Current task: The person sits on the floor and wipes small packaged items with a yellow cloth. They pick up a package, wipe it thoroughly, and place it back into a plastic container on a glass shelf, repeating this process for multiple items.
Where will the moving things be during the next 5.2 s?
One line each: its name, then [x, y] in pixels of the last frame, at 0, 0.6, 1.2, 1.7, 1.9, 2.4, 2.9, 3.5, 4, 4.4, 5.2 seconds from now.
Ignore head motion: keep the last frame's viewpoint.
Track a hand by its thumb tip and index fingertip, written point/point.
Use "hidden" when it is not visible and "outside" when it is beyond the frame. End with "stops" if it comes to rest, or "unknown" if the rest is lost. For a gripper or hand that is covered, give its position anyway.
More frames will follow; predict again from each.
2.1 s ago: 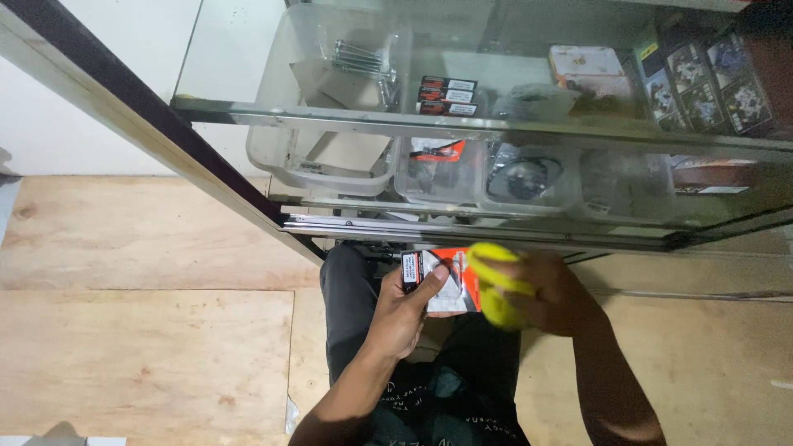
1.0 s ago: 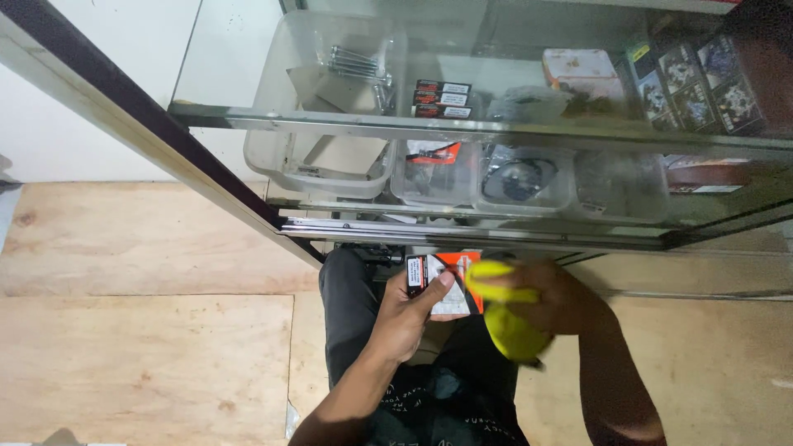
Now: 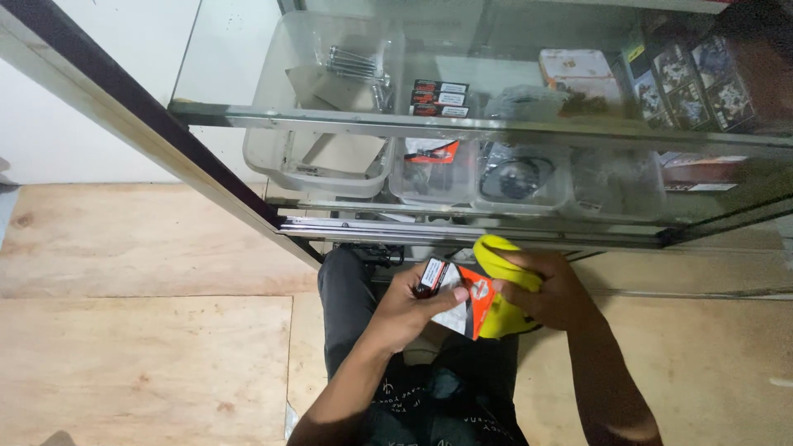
orange, white and black parts package: [456, 297] [440, 244] [447, 248] [449, 252] [447, 253] [456, 257] [461, 263] [465, 275] [461, 273] [461, 273] [445, 274]
yellow cloth: [506, 285] [478, 282] [469, 305] [479, 305] [480, 305] [493, 317] [500, 314] [518, 294] [506, 295] [513, 270] [496, 295]
left hand: [460, 294]/[455, 282] [437, 265]/[424, 238] [443, 260]/[439, 247] [448, 266]/[443, 253] [445, 265]/[440, 254] [448, 267]/[447, 254] [450, 277]/[455, 260] [457, 287]/[462, 266] [456, 287]/[460, 266] [459, 288]/[461, 268] [450, 281]/[445, 256]
right hand: [498, 290]/[493, 259] [467, 278]/[478, 255] [479, 324]/[452, 293] [483, 322]/[457, 289] [486, 325]/[456, 293] [496, 343]/[464, 307] [497, 343]/[475, 309] [531, 299]/[501, 281] [508, 301]/[491, 272] [510, 293]/[493, 254] [495, 321]/[467, 283]

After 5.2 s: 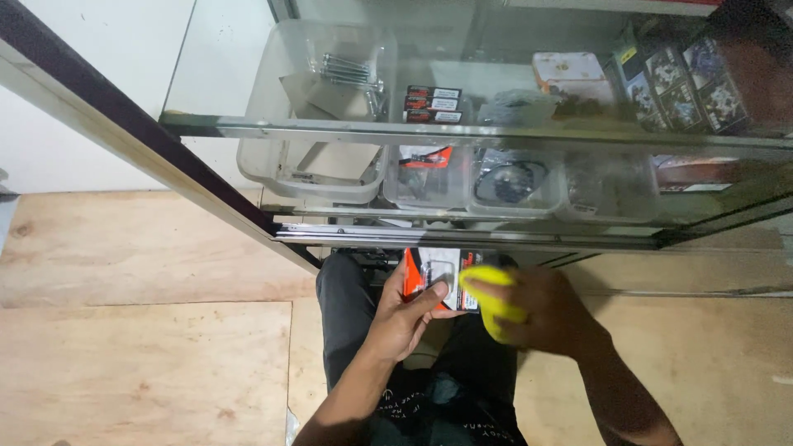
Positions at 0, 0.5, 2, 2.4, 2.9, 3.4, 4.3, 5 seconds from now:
yellow cloth: [491, 299] [474, 309] [468, 323] [493, 286] [481, 296] [462, 330] [487, 285] [461, 338]
left hand: [445, 285]/[440, 260] [434, 268]/[439, 264] [430, 272]/[439, 267] [428, 273]/[440, 268] [428, 273]/[440, 268] [426, 274]/[437, 264] [429, 275]/[438, 264] [452, 302]/[443, 281]
right hand: [490, 325]/[462, 287] [488, 338]/[454, 306] [474, 339]/[447, 315] [492, 309]/[478, 266] [485, 322]/[470, 281] [466, 348]/[439, 326] [490, 312]/[477, 267] [466, 338]/[458, 288]

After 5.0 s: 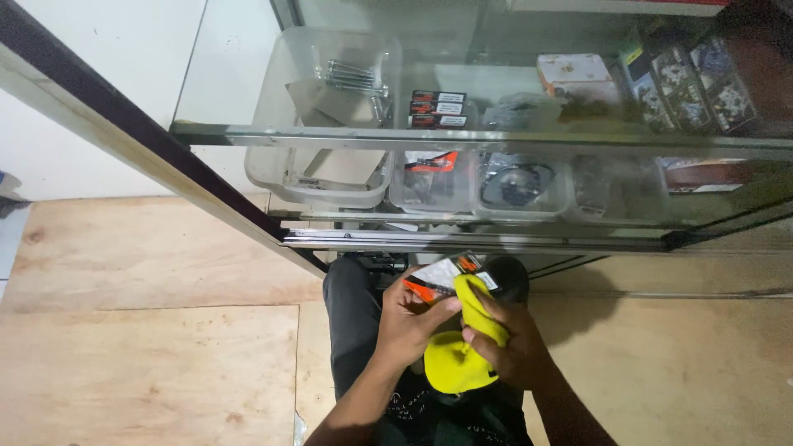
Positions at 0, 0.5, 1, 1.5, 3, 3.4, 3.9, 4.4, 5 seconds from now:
left hand: [456, 305]/[447, 284] [455, 313]/[458, 297] [456, 309]/[455, 285] [455, 311]/[455, 293] [455, 303]/[446, 277] [458, 305]/[449, 280] [462, 306]/[450, 282] [461, 304]/[446, 285] [459, 306]/[454, 282]

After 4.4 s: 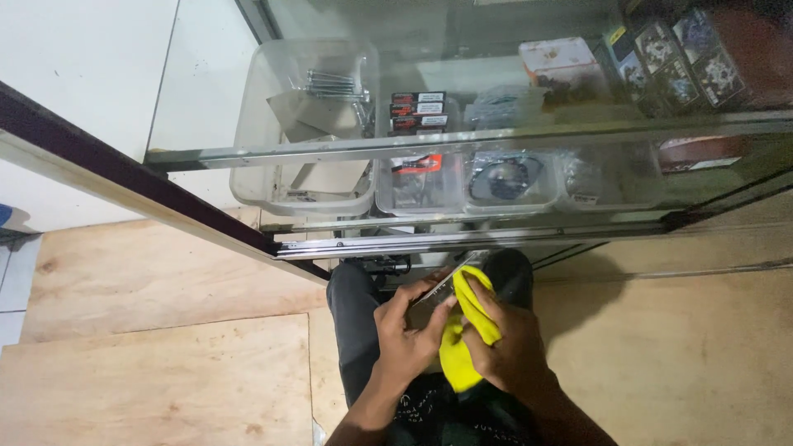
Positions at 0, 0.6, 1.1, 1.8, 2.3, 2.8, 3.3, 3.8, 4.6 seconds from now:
orange, white and black parts package: [444, 282] [439, 277] [441, 280] [439, 279] [440, 280] [436, 277] [448, 307] [438, 277] [430, 267]
yellow cloth: [470, 327] [459, 343] [462, 346] [459, 341] [465, 336] [461, 333] [485, 324] [463, 334] [456, 341]
left hand: [453, 305]/[436, 287] [451, 307]/[444, 283] [454, 311]/[449, 286] [452, 305]/[449, 280] [456, 307]/[451, 284] [449, 302]/[444, 282] [460, 327]/[459, 302] [442, 294]/[436, 277] [434, 286]/[424, 271]
right hand: [472, 331]/[468, 286] [465, 345]/[460, 289] [468, 348]/[462, 298] [467, 339]/[458, 291] [470, 339]/[461, 301] [466, 336]/[457, 286] [492, 339]/[464, 296] [465, 334]/[459, 285] [458, 338]/[449, 294]

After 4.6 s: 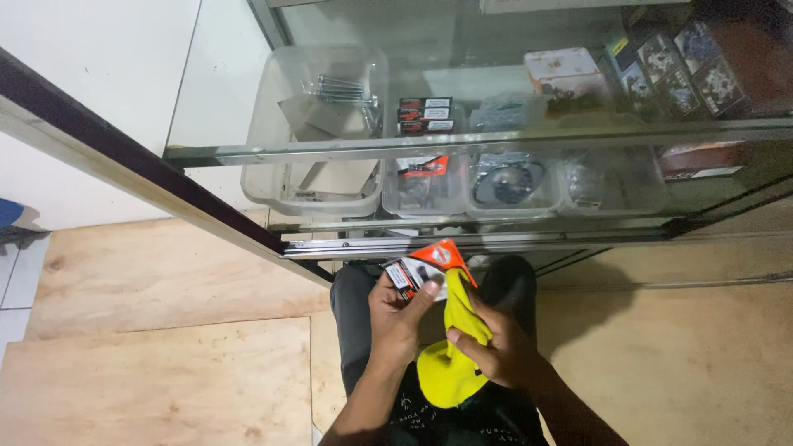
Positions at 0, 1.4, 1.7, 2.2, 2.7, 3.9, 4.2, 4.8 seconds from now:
yellow cloth: [455, 343] [466, 332] [463, 339] [461, 333] [456, 349] [465, 340] [472, 344] [469, 333]
left hand: [434, 288]/[424, 274] [448, 293]/[437, 265] [450, 291]/[437, 265] [447, 292]/[435, 264] [440, 293]/[427, 270] [448, 300]/[435, 278] [451, 302]/[438, 277] [421, 292]/[425, 267]
right hand: [457, 341]/[448, 297] [470, 330]/[461, 305] [464, 337]/[455, 305] [463, 336]/[456, 297] [462, 348]/[453, 330] [470, 343]/[458, 300] [474, 337]/[461, 292] [474, 329]/[463, 298]

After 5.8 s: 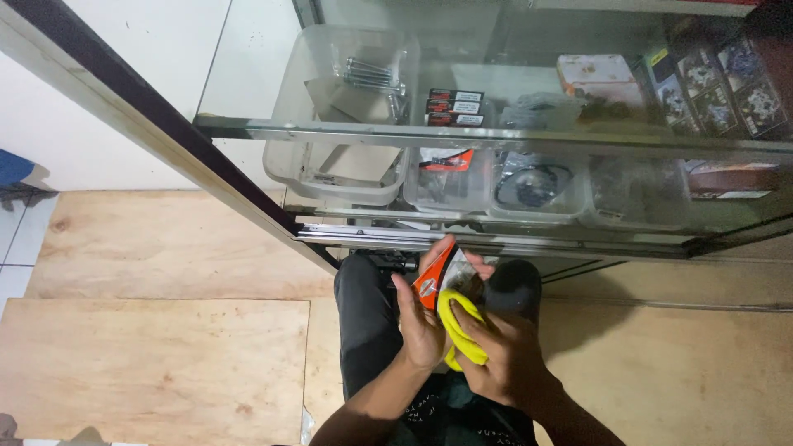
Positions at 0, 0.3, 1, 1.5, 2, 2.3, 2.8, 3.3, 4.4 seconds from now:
orange, white and black parts package: [447, 279] [441, 284] [439, 285] [438, 281] [445, 278] [436, 281] [433, 276] [429, 277] [429, 300]
yellow cloth: [463, 328] [474, 319] [473, 317] [464, 319] [457, 327] [467, 336] [482, 313] [477, 332] [469, 315]
left hand: [390, 279]/[451, 237] [392, 281]/[450, 241] [388, 278]/[445, 239] [387, 277]/[443, 237] [392, 277]/[450, 238] [386, 272]/[443, 236] [376, 261]/[439, 229] [373, 262]/[432, 230] [401, 301]/[456, 250]
right hand: [457, 348]/[452, 311] [475, 328]/[469, 287] [472, 329]/[467, 283] [464, 342]/[456, 299] [455, 345]/[444, 302] [472, 352]/[463, 307] [490, 337]/[475, 282] [483, 336]/[474, 288] [479, 338]/[459, 291]

